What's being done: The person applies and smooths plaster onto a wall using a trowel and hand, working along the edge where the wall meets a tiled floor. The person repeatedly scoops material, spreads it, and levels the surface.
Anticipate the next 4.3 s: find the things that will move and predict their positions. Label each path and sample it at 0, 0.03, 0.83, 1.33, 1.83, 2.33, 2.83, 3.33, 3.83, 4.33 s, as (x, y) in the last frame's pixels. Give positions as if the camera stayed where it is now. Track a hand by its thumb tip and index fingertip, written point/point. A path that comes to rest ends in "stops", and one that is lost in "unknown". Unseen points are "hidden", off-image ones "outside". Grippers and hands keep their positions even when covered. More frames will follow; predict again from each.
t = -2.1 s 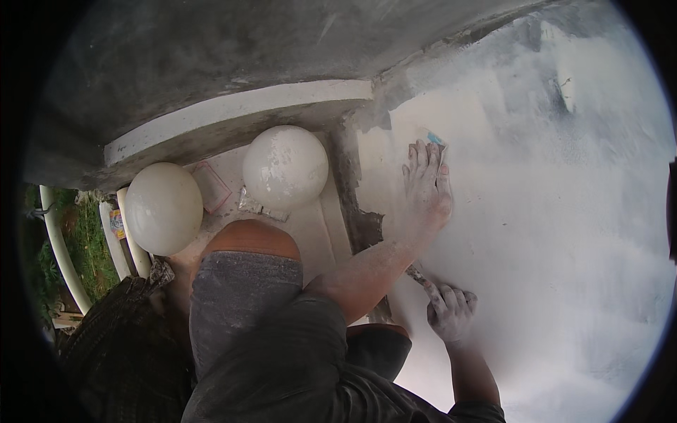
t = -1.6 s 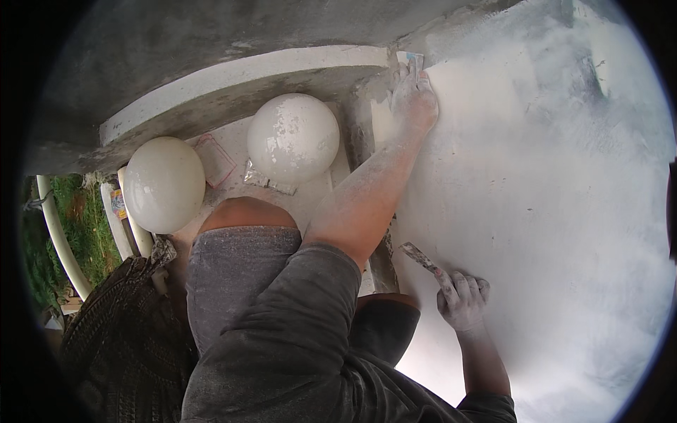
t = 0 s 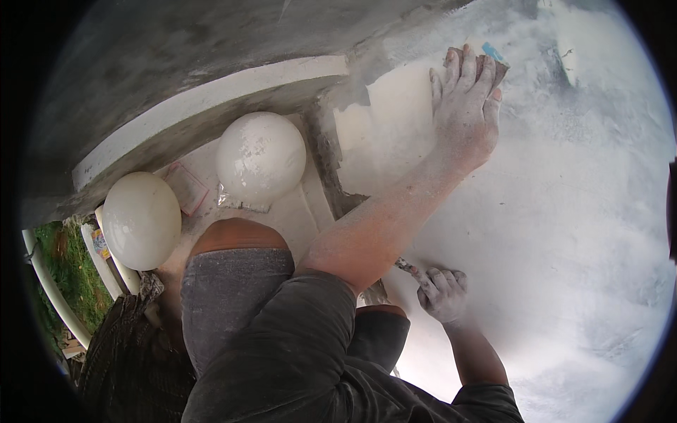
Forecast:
folded sandpaper: (481, 66) (489, 67) (365, 89) (370, 109) (325, 141) (324, 115) (334, 136) (352, 146) (372, 108) (335, 138)
left hand: (469, 77)/(465, 45) (473, 80)/(468, 49) (392, 95)/(379, 80) (365, 131)/(353, 116) (331, 136)/(332, 135) (328, 141)/(324, 137) (346, 133)/(344, 128) (362, 147)/(353, 136) (368, 143)/(360, 129) (350, 129)/(347, 122)

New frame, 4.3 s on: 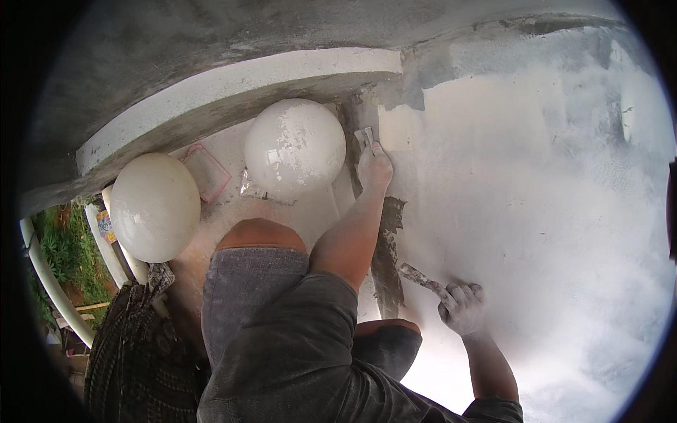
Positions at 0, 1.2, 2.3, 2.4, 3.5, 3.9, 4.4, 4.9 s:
folded sandpaper: (365, 139) (439, 134) (407, 139) (369, 188) (358, 205) (363, 195) stops
metal putty knife: (431, 284) (434, 286) (429, 283) (427, 283) (400, 244) (375, 209) stops
left hand: (383, 132)/(378, 122) (425, 166)/(414, 145) (411, 167)/(398, 150) (391, 183)/(378, 175) (364, 205)/(360, 212) (370, 195)/(370, 185) (376, 196)/(371, 192) (376, 194)/(373, 195)
right hand: (448, 296)/(434, 280) (450, 296)/(434, 280) (448, 297)/(433, 279) (446, 297)/(431, 279) (394, 269)/(403, 251) (371, 226)/(378, 211) (365, 222)/(370, 209) (364, 218)/(367, 205)

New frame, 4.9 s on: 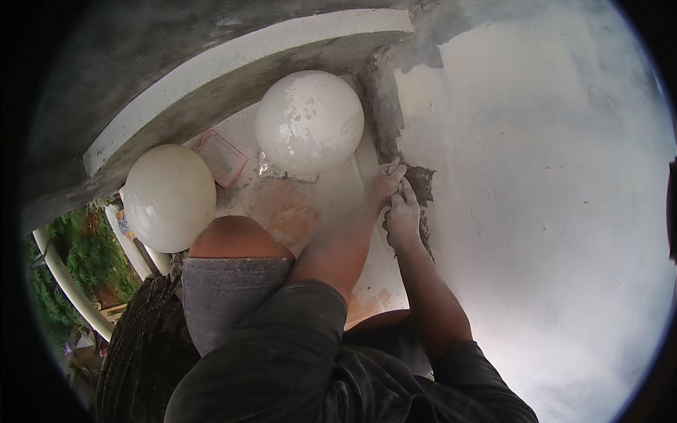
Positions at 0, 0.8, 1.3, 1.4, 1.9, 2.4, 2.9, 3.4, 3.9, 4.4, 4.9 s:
folded sandpaper: (390, 168) (391, 160) (387, 161) (390, 166) (397, 180) (395, 167) (395, 145) (430, 142) (450, 142) (482, 160) (483, 146)
metal putty knife: (401, 185) (402, 179) (397, 179) (401, 184) (408, 199) (408, 186) (408, 163) (437, 170) (458, 177) (487, 194) (488, 185)
left hand: (405, 167)/(403, 169) (402, 157)/(397, 154) (398, 160)/(389, 155) (403, 165)/(396, 161) (403, 169)/(399, 171) (408, 161)/(410, 166) (411, 150)/(405, 142) (438, 130)/(430, 122) (465, 145)/(450, 128) (498, 164)/(483, 137) (503, 151)/(486, 124)
right hand: (394, 192)/(397, 178) (397, 188)/(397, 174) (394, 189)/(395, 174) (397, 198)/(395, 185) (400, 201)/(401, 188) (404, 192)/(404, 178) (411, 186)/(409, 169) (425, 173)/(430, 154) (451, 189)/(455, 165) (481, 211)/(480, 186) (483, 203)/(483, 175)

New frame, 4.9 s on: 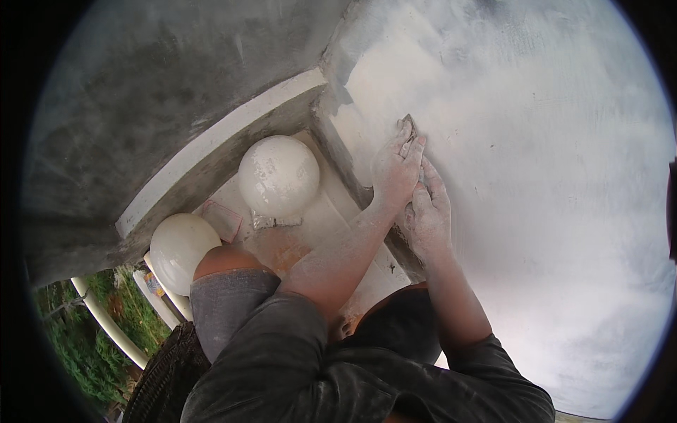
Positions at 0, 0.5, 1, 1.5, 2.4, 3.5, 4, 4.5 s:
folded sandpaper: (407, 145) (429, 164) (453, 175) (474, 187) (464, 239) hidden hidden hidden
metal putty knife: (421, 173) (438, 195) (461, 202) (483, 210) (479, 237) (476, 225) (462, 244) (430, 218)
left hand: (421, 141)/(407, 126) (444, 159)/(428, 139) (466, 173)/(451, 149) (488, 183)/(476, 155) (474, 237)/(473, 205) (471, 229)/(467, 196) (463, 240)/(460, 211) (427, 223)/(424, 209)
right hand: (418, 188)/(417, 167) (435, 205)/(435, 181) (458, 225)/(460, 195) (482, 233)/(481, 200) (481, 267)/(484, 240) (477, 259)/(476, 231) (462, 256)/(461, 232) (432, 250)/(432, 225)

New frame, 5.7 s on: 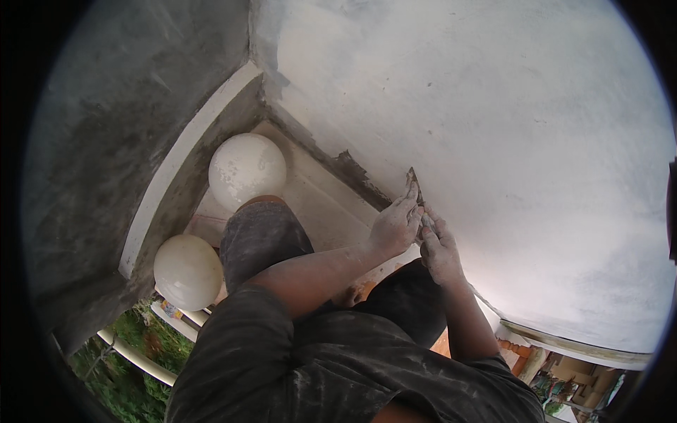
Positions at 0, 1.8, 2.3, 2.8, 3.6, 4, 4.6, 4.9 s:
folded sandpaper: hidden (389, 200) (392, 188) (394, 181) (351, 121) (357, 103) outside outside
metal putty knife: (421, 206) (502, 227) (540, 179) (489, 122) (562, 188) (549, 180) (536, 161) (536, 164)
left hand: (416, 208)/(415, 193) (403, 202)/(399, 177) (400, 184)/(395, 158) (403, 184)/(397, 160) (342, 101)/(347, 88) (354, 94)/(351, 76) outside outside
right hand: (424, 228)/(424, 208) (509, 249)/(503, 224) (554, 227)/(548, 193) (510, 179)/(501, 146) (538, 200)/(557, 181) (527, 192)/(545, 175) (511, 183)/(540, 164) (512, 186)/(544, 168)

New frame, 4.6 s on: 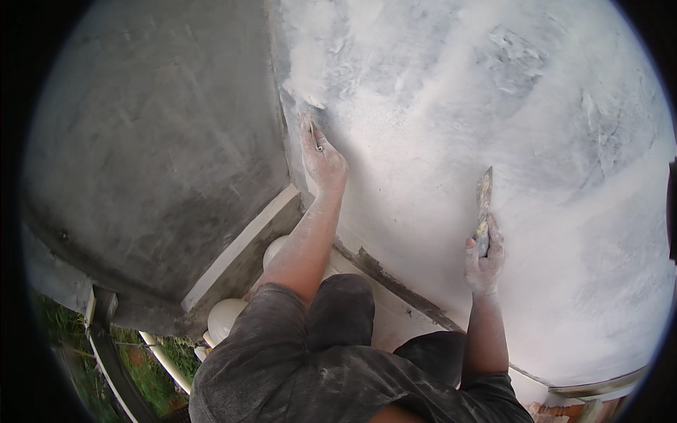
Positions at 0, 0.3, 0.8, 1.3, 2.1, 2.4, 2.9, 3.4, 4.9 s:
folded sandpaper: (315, 135) (402, 112) (396, 108) (364, 93) (355, 229) (333, 246) (281, 287) (387, 320) (442, 170)
metal putty knife: (483, 216) (481, 218) (484, 226) (482, 229) (429, 261) (309, 241) (274, 316) (347, 353) (357, 376)
left hand: (328, 135)/(315, 119) (395, 113)/(377, 80) (386, 105)/(359, 72) (383, 102)/(354, 72) (362, 231)/(349, 226) (277, 248)/(290, 250) (281, 307)/(274, 306) (361, 360)/(322, 348) (363, 375)/(355, 378)
right hand: (467, 241)/(486, 217) (467, 243)/(487, 218) (467, 250)/(485, 223) (469, 253)/(484, 226) (446, 294)/(438, 252) (351, 273)/(327, 227) (324, 318)/(296, 278) (409, 309)/(392, 309) (426, 159)/(410, 164)

